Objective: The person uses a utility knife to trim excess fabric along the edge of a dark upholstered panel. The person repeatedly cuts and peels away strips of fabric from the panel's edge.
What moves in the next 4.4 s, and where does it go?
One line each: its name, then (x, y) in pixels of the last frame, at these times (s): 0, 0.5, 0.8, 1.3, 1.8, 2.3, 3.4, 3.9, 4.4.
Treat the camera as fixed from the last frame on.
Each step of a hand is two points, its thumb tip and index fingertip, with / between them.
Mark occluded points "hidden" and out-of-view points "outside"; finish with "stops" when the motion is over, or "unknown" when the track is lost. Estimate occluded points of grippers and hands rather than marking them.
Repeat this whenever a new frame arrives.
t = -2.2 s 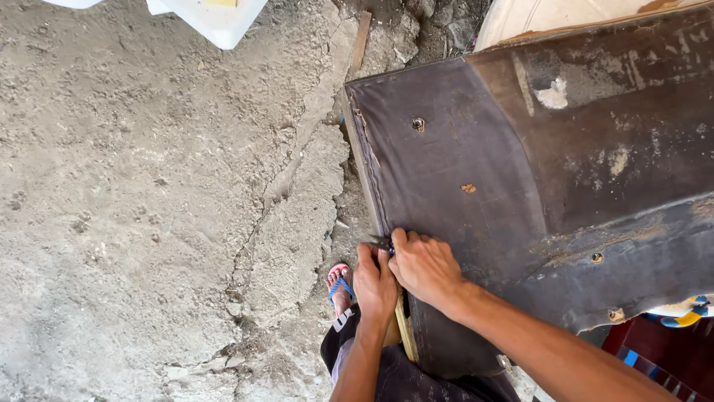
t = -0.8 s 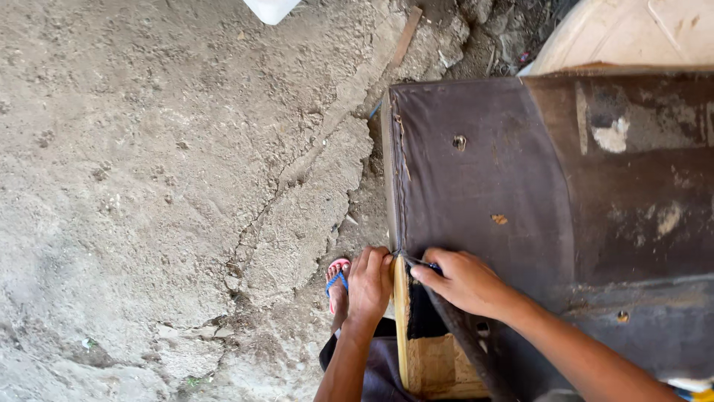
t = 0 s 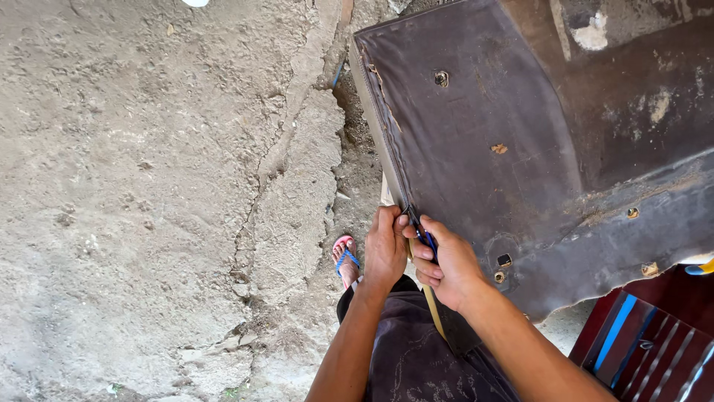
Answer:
blue-handled cutting tool: (422, 231) (413, 230) (415, 232) (412, 225) (415, 226) (416, 225) (417, 222) (411, 223) (406, 233)
right hand: (428, 218)/(412, 238) (417, 216)/(410, 234) (419, 218)/(409, 234) (414, 212)/(406, 230) (420, 210)/(402, 228) (420, 213)/(405, 231) (420, 210)/(406, 224) (411, 231)/(418, 215) (412, 227)/(402, 237)

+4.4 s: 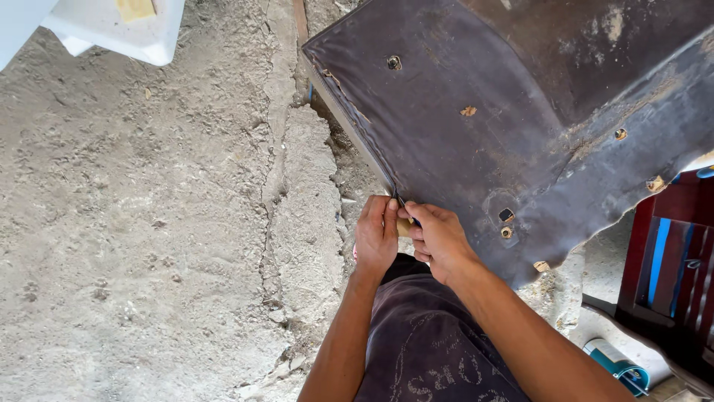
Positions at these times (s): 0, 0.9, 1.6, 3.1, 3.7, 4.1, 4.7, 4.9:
blue-handled cutting tool: (407, 212) (404, 208) (406, 207) (410, 197) (418, 192) (404, 188) stops
right hand: (412, 205)/(405, 217) (411, 200)/(403, 216) (411, 197)/(403, 213) (404, 199)/(406, 179) (417, 196)/(416, 181) (405, 196)/(407, 178) stops

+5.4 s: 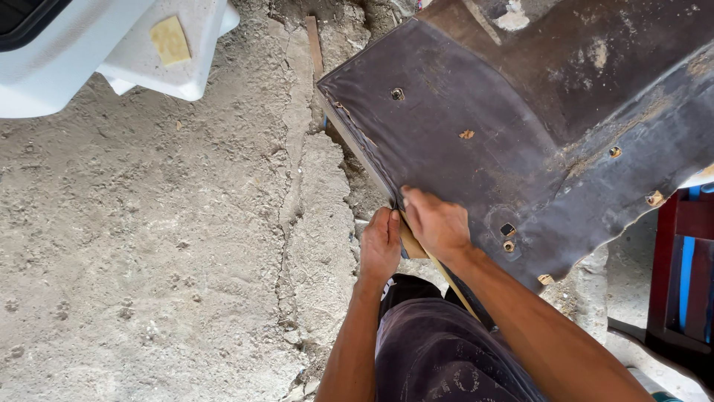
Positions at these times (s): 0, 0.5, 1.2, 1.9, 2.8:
blue-handled cutting tool: (404, 199) (430, 236) (428, 206) (443, 207) (448, 183)
dark brown upholstered panel cover: (527, 109) (526, 109) (528, 99) (536, 94) (540, 102)
left hand: (395, 212)/(394, 222) (397, 214)/(397, 224) (375, 205)/(404, 220) (365, 207)/(392, 218) (506, 298)/(455, 271)
right hand: (408, 202)/(406, 187) (418, 247)/(433, 223) (422, 226)/(446, 208) (464, 214)/(466, 208) (443, 198)/(452, 182)

